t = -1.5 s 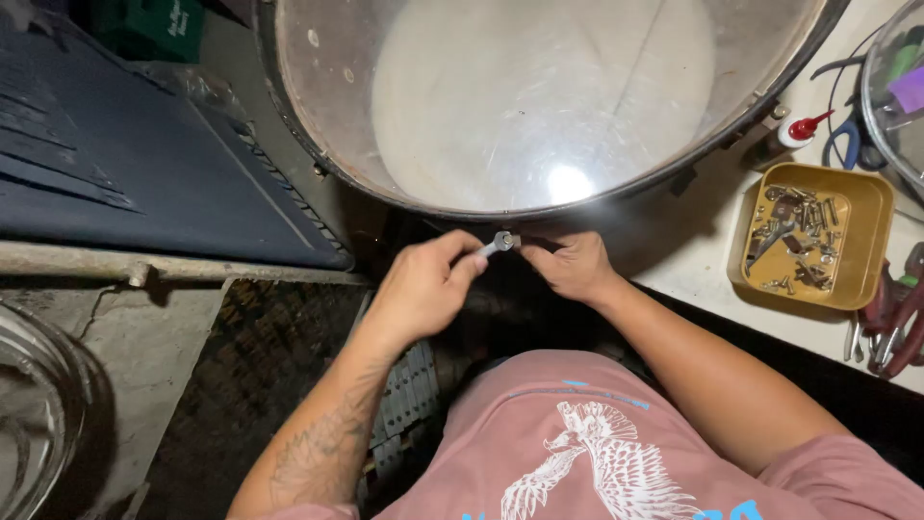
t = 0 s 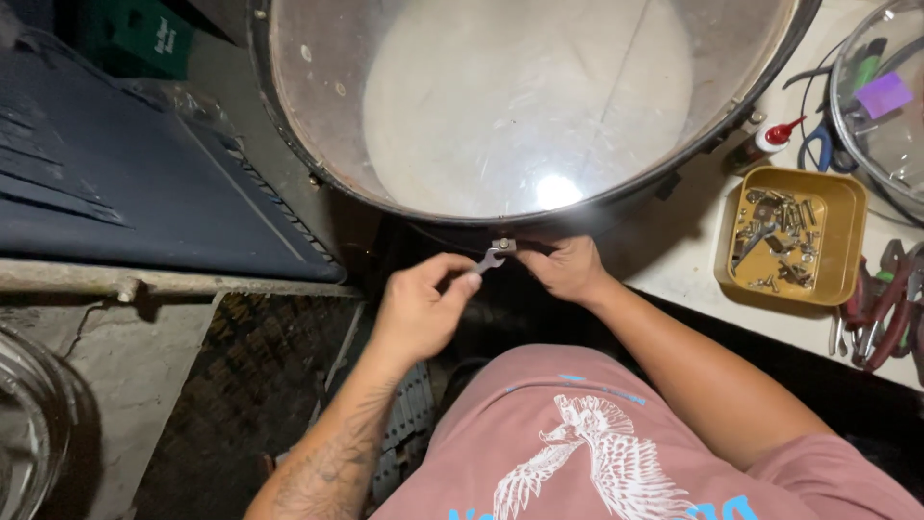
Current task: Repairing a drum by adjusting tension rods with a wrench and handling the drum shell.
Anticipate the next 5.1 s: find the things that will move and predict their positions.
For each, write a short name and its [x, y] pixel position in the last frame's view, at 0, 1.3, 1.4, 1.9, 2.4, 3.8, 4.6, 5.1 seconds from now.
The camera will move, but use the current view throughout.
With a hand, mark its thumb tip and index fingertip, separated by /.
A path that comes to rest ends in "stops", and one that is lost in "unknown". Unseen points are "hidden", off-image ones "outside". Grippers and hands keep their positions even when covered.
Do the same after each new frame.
silver combination wrench: [482, 266] [501, 302] [518, 299] [525, 298] [486, 267] [482, 294] [528, 294] [484, 260]
left hand: [472, 278]/[476, 266] [504, 286]/[504, 280] [517, 278]/[516, 274] [525, 269]/[525, 273] [476, 278]/[483, 268] [494, 280]/[494, 274] [521, 260]/[531, 264] [481, 273]/[484, 264]

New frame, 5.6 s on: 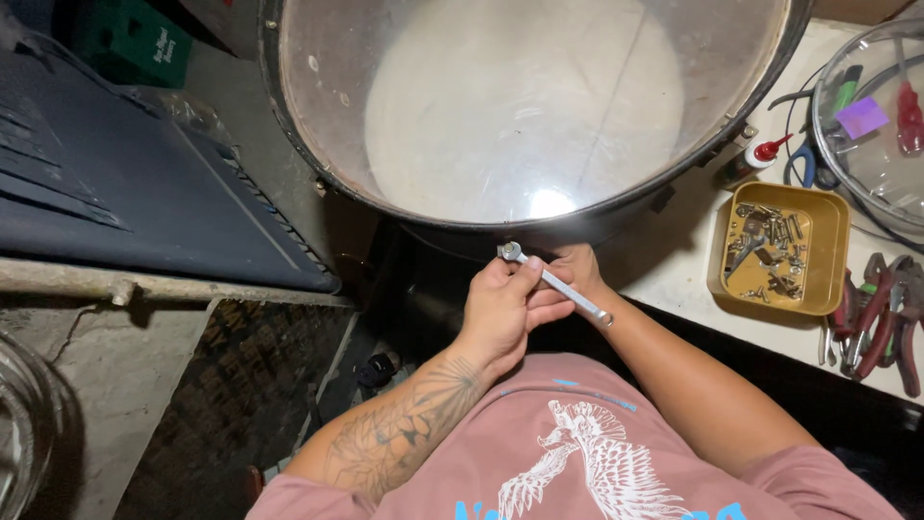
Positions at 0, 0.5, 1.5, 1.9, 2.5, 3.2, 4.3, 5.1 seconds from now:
silver combination wrench: [556, 285] [487, 253] [493, 290] [491, 268] [555, 283] [489, 269] [485, 254] [289, 194]
large drum with clear head: [528, 91] [528, 91] [528, 91] [528, 91] [528, 91] [528, 91] [528, 91] [489, 27]
left hand: [535, 258]/[540, 265] [480, 262]/[480, 253] [508, 281]/[509, 274] [487, 282]/[489, 270] [536, 259]/[540, 264] [486, 283]/[487, 274] [479, 262]/[473, 253] [327, 174]/[311, 184]
right hand: [530, 258]/[528, 261] [515, 253]/[512, 243] [520, 250]/[521, 243] [519, 250]/[520, 240] [533, 258]/[533, 261] [510, 248]/[512, 241] [513, 253]/[511, 242] [734, 82]/[766, 95]

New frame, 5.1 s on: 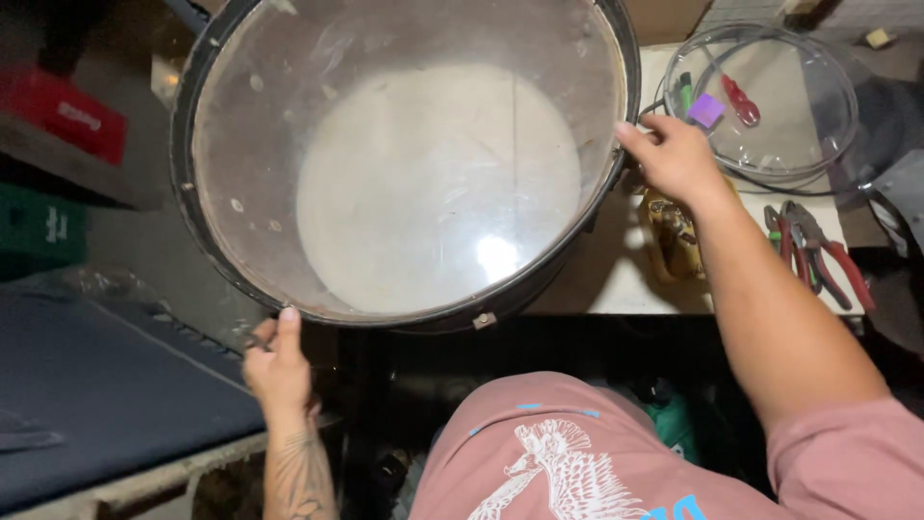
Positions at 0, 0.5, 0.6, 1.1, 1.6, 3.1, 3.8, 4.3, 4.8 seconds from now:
silver combination wrench: [260, 344] [227, 340] [223, 332] [171, 249] [195, 308] [627, 296] [358, 390] [319, 391] [245, 321]
large drum with clear head: [409, 144] [396, 159] [402, 165] [390, 164] [401, 169] [506, 162] [495, 156] [436, 154] [425, 129]
left hand: [293, 312]/[278, 325] [273, 314]/[276, 332] [269, 310]/[271, 328] [207, 237]/[188, 265] [192, 314]/[214, 318] [608, 280]/[606, 280] [390, 342]/[369, 363] [369, 338]/[340, 350] [298, 285]/[284, 282]
right hand: [617, 125]/[642, 125] [619, 178]/[638, 205] [615, 193]/[635, 222] [549, 240]/[587, 285] [578, 286]/[583, 263] [570, 288]/[561, 276] [653, 146]/[646, 194] [614, 187]/[626, 223] [579, 242]/[589, 279]

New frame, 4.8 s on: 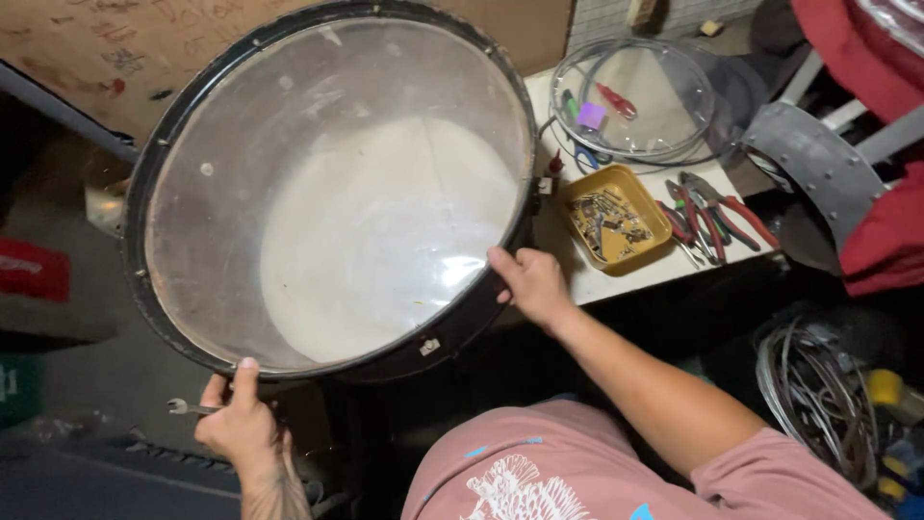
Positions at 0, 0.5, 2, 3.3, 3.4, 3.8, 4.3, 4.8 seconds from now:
silver combination wrench: [199, 410] [218, 435] [475, 353] [428, 373] [412, 360] [466, 383] [456, 385] [455, 390]
large drum with clear head: [335, 192] [320, 206] [380, 230] stops
left hand: [245, 362]/[233, 364] [241, 401]/[219, 395] [463, 345]/[461, 338] [434, 376]/[428, 371] [410, 365]/[406, 360] [447, 361]/[445, 361] [452, 356]/[449, 359] [445, 369]/[443, 367]
right hand: [491, 253]/[511, 283] [429, 367]/[436, 359] [468, 353]/[467, 351] [447, 355]/[444, 343] [442, 350]/[437, 340] [453, 351]/[447, 339] [449, 353]/[443, 338] [447, 352]/[440, 339]

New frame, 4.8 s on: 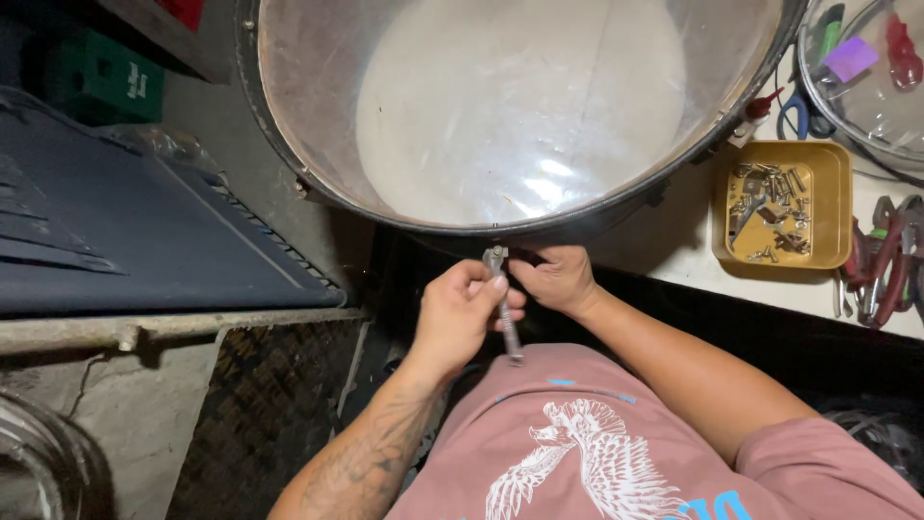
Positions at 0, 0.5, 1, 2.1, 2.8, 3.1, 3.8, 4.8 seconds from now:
silver combination wrench: [504, 306] [510, 303] [510, 306] [526, 306] [485, 259] [516, 303] [482, 258] [483, 257]
left hand: [505, 282]/[503, 278] [521, 274]/[515, 279] [505, 281]/[504, 276] [515, 277]/[516, 274] [481, 269]/[479, 259] [506, 279]/[505, 275] [474, 266]/[476, 259] [481, 266]/[475, 262]

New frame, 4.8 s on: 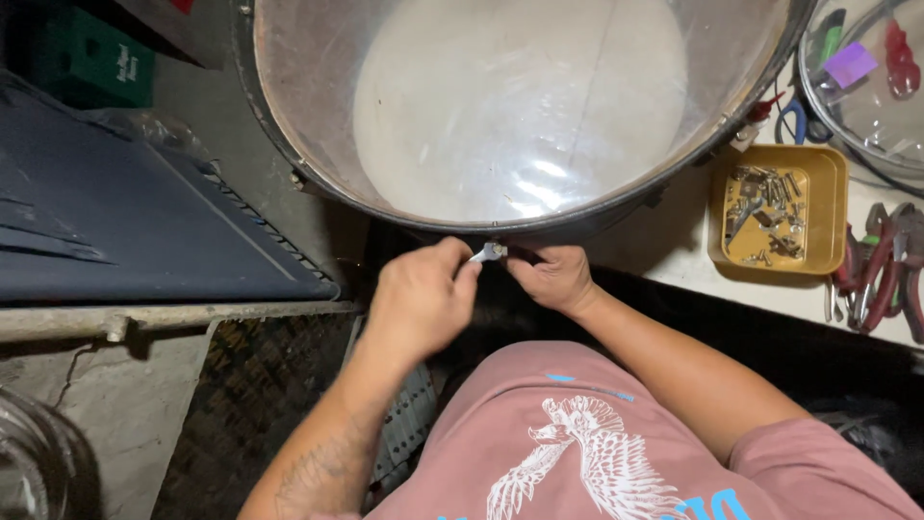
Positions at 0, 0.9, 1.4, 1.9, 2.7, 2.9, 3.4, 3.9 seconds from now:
silver combination wrench: [478, 257] [553, 271] [477, 259] [542, 289] [478, 266] [495, 278] [539, 280] [518, 285]
left hand: [476, 267]/[470, 262] [526, 256]/[527, 255] [476, 268]/[476, 255] [520, 262]/[524, 264] [475, 277]/[479, 260] [493, 287]/[496, 286] [520, 258]/[520, 266] [514, 258]/[516, 266]
right hand: [509, 258]/[509, 242] [530, 261]/[531, 278] [504, 256]/[505, 243] [525, 274]/[517, 248] [511, 258]/[509, 245] [516, 262]/[514, 249] [502, 264]/[539, 289] [501, 226]/[509, 229]

